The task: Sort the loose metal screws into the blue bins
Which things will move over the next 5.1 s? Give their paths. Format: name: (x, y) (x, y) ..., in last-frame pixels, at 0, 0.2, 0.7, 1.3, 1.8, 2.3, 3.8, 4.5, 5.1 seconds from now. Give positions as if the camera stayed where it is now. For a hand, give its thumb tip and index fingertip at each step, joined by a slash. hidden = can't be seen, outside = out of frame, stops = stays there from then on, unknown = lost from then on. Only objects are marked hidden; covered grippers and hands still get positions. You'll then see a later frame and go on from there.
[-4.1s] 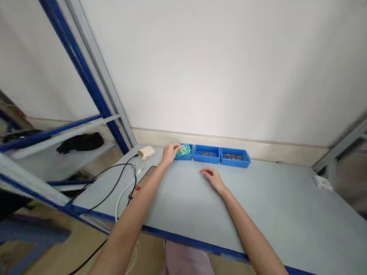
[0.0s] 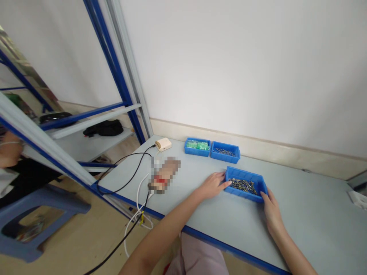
blue plastic bin: (245, 186) (237, 175) (229, 163) (227, 163) (222, 163) (216, 162) (276, 164) stops
blue plastic bin: (225, 153) (225, 153) (225, 153) (225, 153) (225, 153) (225, 153) (225, 153) (225, 153) (232, 160)
batch of long metal screws: (243, 186) (234, 175) (228, 169) (231, 179) (227, 183) stops
batch of silver metal screws: (225, 152) (225, 152) (225, 152) (225, 152) (225, 152) (225, 152) (225, 152) (225, 152) (231, 159)
left hand: (232, 184)/(232, 177) (224, 174)/(223, 162) (220, 171)/(217, 155) (218, 172)/(211, 153) (213, 168)/(209, 153) (210, 169)/(205, 153) (202, 156)/(203, 154) (204, 159)/(204, 160) (210, 162)/(211, 163)
right hand: (261, 191)/(260, 183) (247, 180)/(252, 172) (240, 165)/(235, 160) (236, 167)/(234, 165) (232, 170)/(231, 167) (228, 171)/(229, 174) (294, 163)/(294, 165) (243, 150)/(247, 149) (244, 163)/(241, 165)

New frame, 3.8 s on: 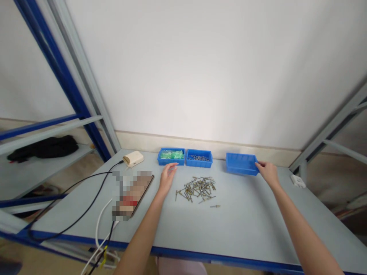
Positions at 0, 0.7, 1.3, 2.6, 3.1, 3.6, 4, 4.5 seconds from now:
blue plastic bin: (199, 158) (199, 158) (205, 166) (191, 172) (190, 173) (194, 164) (207, 156) (208, 159)
batch of silver metal screws: (198, 158) (198, 158) (204, 165) (196, 186) (199, 188) stops
left hand: (177, 167)/(177, 165) (179, 169)/(180, 170) (184, 172)/(187, 172) (180, 182)/(176, 167) (179, 180)/(174, 167) (184, 173)/(181, 167) (200, 159)/(196, 166) (201, 159)/(199, 170)
right hand: (254, 161)/(255, 163) (215, 155)/(219, 154) (217, 167)/(214, 169) (201, 181)/(205, 181) (202, 181)/(204, 183) (206, 170)/(207, 170) (218, 158)/(219, 159) (220, 159)/(221, 160)

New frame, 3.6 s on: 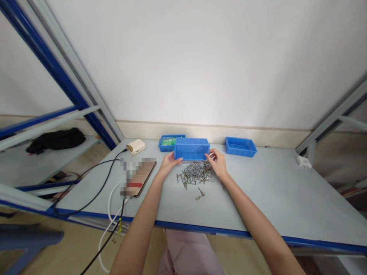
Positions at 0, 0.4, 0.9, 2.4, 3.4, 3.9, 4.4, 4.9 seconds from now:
blue plastic bin: (192, 149) (205, 141) (207, 144) (204, 145) stops
blue plastic bin: (169, 143) (169, 143) (169, 143) (178, 153) (178, 156) (177, 153) (171, 137) (161, 140)
bunch of green plastic bags: (169, 141) (169, 141) (169, 141) (177, 152) (174, 177) stops
left hand: (184, 158)/(181, 153) (199, 144)/(196, 151) (201, 144)/(199, 154) (163, 158)/(166, 154) (165, 158)/(162, 149) (165, 159)/(159, 147) (155, 136)/(155, 134) (150, 137)/(148, 138)
right hand: (206, 154)/(206, 155) (218, 142)/(219, 143) (220, 143)/(222, 144) (191, 153)/(192, 145) (191, 160)/(189, 146) (192, 157)/(189, 142) (181, 136)/(185, 126) (169, 162)/(169, 153)

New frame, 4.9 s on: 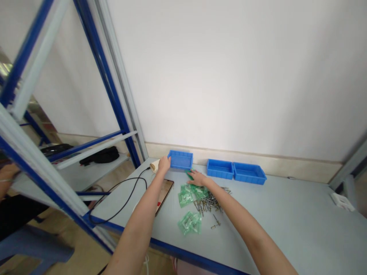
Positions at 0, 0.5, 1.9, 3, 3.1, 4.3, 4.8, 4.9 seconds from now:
blue plastic bin: (181, 160) (195, 166) stops
metal screw: hidden hidden hidden (215, 185) (214, 185) (213, 186) (198, 160) hidden
left hand: (172, 157)/(170, 158) (189, 159)/(184, 163) (202, 195)/(200, 194) (212, 184)/(212, 186) (211, 183)/(211, 187) (210, 182)/(207, 193) (193, 171)/(197, 182) (195, 172)/(197, 183)
right hand: (186, 182)/(186, 174) (185, 188)/(182, 184) (229, 189)/(228, 189) (217, 184)/(215, 187) (216, 185)/(214, 186) (214, 186)/(216, 195) (198, 157)/(198, 167) (198, 159)/(199, 166)

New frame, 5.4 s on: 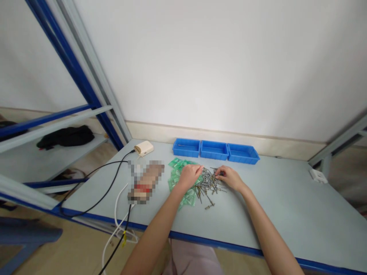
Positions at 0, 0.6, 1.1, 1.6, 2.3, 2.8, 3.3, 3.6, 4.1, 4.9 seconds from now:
metal screw: hidden hidden hidden hidden hidden (209, 171) (210, 170) (209, 169) (209, 169) (199, 156)
left hand: (202, 166)/(200, 175) (204, 167)/(201, 175) (204, 169)/(203, 172) (204, 169)/(204, 173) (205, 170)/(203, 173) (208, 172)/(207, 173) (208, 171)/(207, 172) (207, 170)/(207, 172) (208, 171)/(207, 173) (191, 157)/(192, 168)
right hand: (217, 177)/(215, 176) (213, 175)/(214, 176) (211, 176)/(212, 176) (214, 176)/(215, 177) (215, 174)/(214, 175) (211, 172)/(210, 172) (212, 169)/(210, 172) (212, 170)/(211, 172) (212, 169)/(211, 172) (200, 154)/(200, 160)

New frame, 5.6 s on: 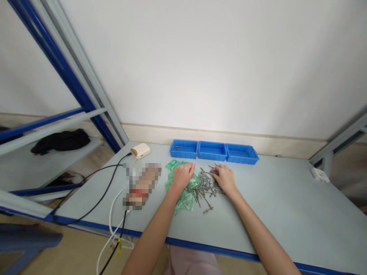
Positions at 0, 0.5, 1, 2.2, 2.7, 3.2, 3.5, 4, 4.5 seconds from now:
metal screw: hidden (205, 170) (206, 172) (206, 171) (205, 172) (195, 149) hidden hidden hidden
left hand: (193, 163)/(191, 172) (202, 171)/(201, 170) (204, 172)/(203, 174) (204, 173)/(203, 174) (204, 172)/(202, 175) (194, 163)/(192, 172) (194, 163)/(191, 173) (203, 170)/(201, 172) (204, 171)/(202, 173)
right hand: (212, 173)/(211, 173) (208, 172)/(208, 171) (209, 173)/(208, 173) (209, 172)/(206, 174) (209, 172)/(206, 173) (198, 146)/(196, 152) (214, 149)/(213, 150) (222, 165)/(220, 165) (207, 171)/(205, 172)

